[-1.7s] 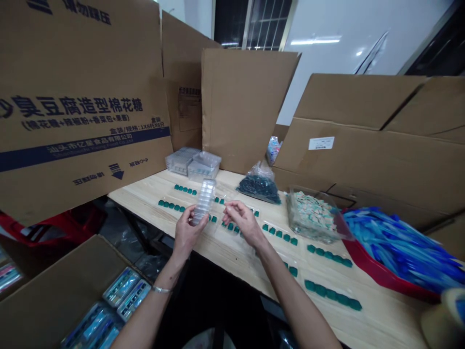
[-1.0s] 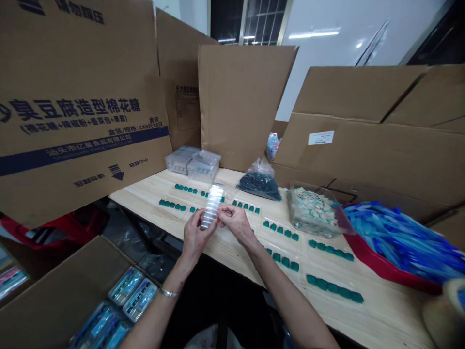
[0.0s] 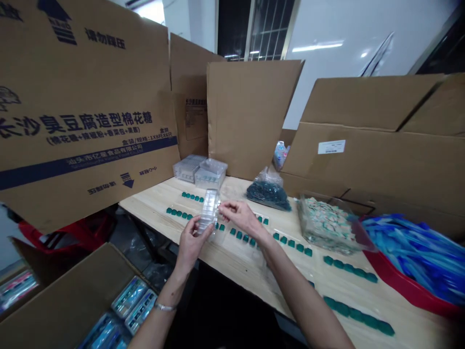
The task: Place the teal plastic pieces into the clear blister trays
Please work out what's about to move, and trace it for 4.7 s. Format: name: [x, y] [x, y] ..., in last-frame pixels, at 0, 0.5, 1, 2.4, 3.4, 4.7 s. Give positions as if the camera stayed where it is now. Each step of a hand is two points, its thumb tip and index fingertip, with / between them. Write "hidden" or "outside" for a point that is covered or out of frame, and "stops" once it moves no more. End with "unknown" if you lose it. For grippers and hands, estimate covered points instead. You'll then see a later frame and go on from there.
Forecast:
stack of clear blister trays: [209, 210] [218, 215] [202, 207] [231, 215] [218, 214] [214, 211]
clear blister tray: hidden hidden [230, 208] hidden [233, 191] hidden
left hand: [212, 226]/[205, 218] [220, 232]/[214, 222] [201, 220]/[196, 214] [232, 231]/[226, 226] [215, 221]/[211, 217] [211, 219]/[207, 216]
right hand: [221, 206]/[218, 209] [223, 224]/[222, 224] [238, 217]/[237, 219] [235, 223]/[233, 225] [235, 185]/[234, 188] [248, 181]/[244, 181]

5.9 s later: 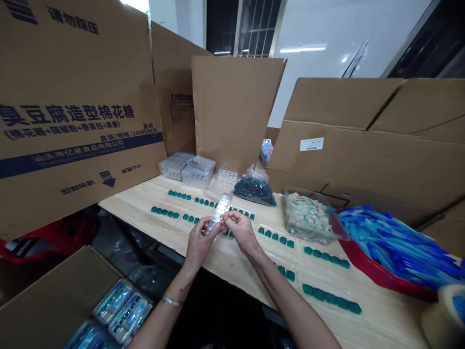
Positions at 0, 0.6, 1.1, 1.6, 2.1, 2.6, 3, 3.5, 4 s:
stack of clear blister trays: [220, 211] [209, 208] [206, 209] [209, 211] [189, 201] [201, 203] [214, 207] [205, 207] [205, 206]
clear blister tray: hidden hidden hidden hidden [225, 177] [218, 186] stops
left hand: [220, 224]/[216, 221] [202, 214]/[201, 213] [208, 221]/[204, 217] [208, 223]/[206, 220] [185, 211]/[182, 209] [203, 214]/[198, 213] [216, 220]/[211, 217] [200, 214]/[198, 213] [206, 221]/[200, 217]
right hand: [223, 216]/[222, 219] [221, 210]/[222, 214] [210, 212]/[210, 215] [209, 214]/[211, 219] [231, 179]/[232, 182] [209, 202]/[208, 205] [217, 211]/[216, 216] [223, 214]/[223, 216] [205, 213]/[205, 214]

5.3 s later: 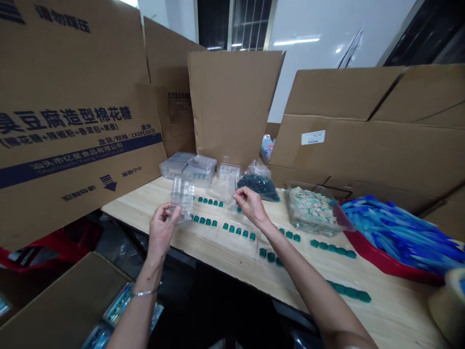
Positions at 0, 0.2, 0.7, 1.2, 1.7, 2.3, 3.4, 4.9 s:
stack of clear blister trays: [182, 200] [203, 207] [218, 204] [225, 209] [224, 210] [200, 208] [237, 211] [224, 211]
clear blister tray: [228, 189] [226, 176] [223, 186] [223, 186] [223, 186] hidden hidden hidden
clear blister tray: hidden hidden hidden hidden hidden [226, 178] [222, 188] [222, 188]
left hand: [179, 209]/[175, 205] [199, 214]/[197, 210] [221, 219]/[215, 216] [228, 224]/[222, 221] [225, 225]/[221, 224] [197, 215]/[194, 215] [239, 227]/[234, 224] [224, 231]/[219, 224]
right hand: [235, 195]/[236, 197] [235, 171]/[232, 173] [221, 210]/[220, 211] [228, 215]/[228, 216] [226, 219]/[227, 219] [239, 176]/[233, 176] [243, 219]/[238, 219] [279, 214]/[274, 215]

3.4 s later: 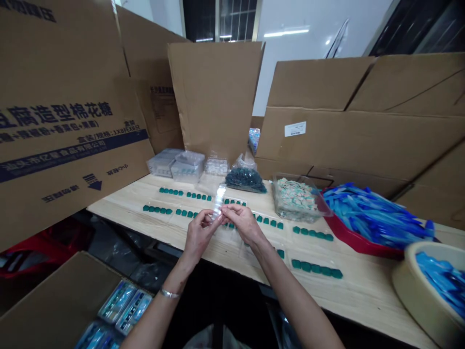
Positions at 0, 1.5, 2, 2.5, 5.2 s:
stack of clear blister trays: [219, 203] [206, 203] [224, 205] [226, 210] [295, 233]
left hand: [221, 218]/[216, 215] [205, 222]/[202, 216] [219, 228]/[217, 214] [216, 229]/[214, 220] [276, 218]/[278, 224]
right hand: [223, 209]/[219, 209] [263, 204]/[258, 206] [232, 216]/[236, 214] [236, 225]/[238, 223] [292, 182]/[290, 182]

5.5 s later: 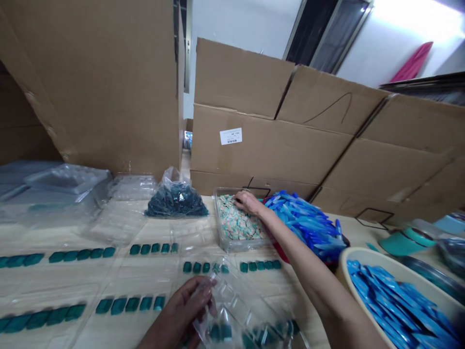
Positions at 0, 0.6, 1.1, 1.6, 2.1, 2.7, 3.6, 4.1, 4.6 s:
stack of clear blister trays: [241, 310] [243, 319] [247, 325] [246, 325] [246, 324] [246, 324] [245, 325] [242, 313] [241, 330]
small white and teal piece: hidden hidden hidden hidden hidden hidden [232, 210] [240, 203] [221, 306]
right hand: [236, 203]/[233, 202] [238, 204]/[234, 201] [238, 208]/[236, 206] [236, 207]/[233, 206] [237, 208]/[232, 207] [238, 210]/[234, 209] [231, 212]/[229, 211] [240, 203]/[240, 200] [237, 310]/[233, 302]

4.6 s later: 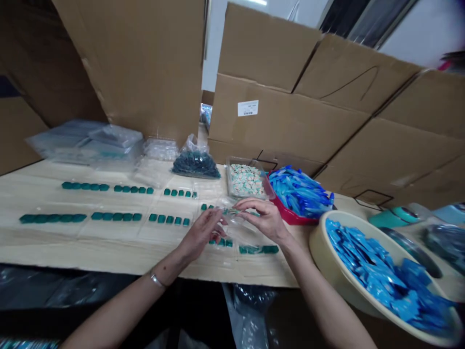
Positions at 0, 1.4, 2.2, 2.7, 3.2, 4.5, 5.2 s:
stack of clear blister trays: [241, 226] [236, 255] [227, 255] [220, 247] [218, 245] [226, 234] [234, 241]
small white and teal piece: [231, 212] [217, 230] [211, 243] [212, 247] [210, 245] [205, 232] [214, 238]
left hand: [220, 213]/[223, 213] [215, 233]/[222, 231] [213, 231]/[223, 243] [209, 227]/[222, 225] [209, 224]/[223, 223] [212, 219]/[215, 216] [220, 222]/[224, 221]
right hand: [240, 214]/[238, 211] [221, 231]/[219, 228] [214, 244]/[212, 241] [216, 244]/[207, 245] [217, 244]/[208, 243] [292, 195]/[296, 194] [292, 196]/[290, 192]

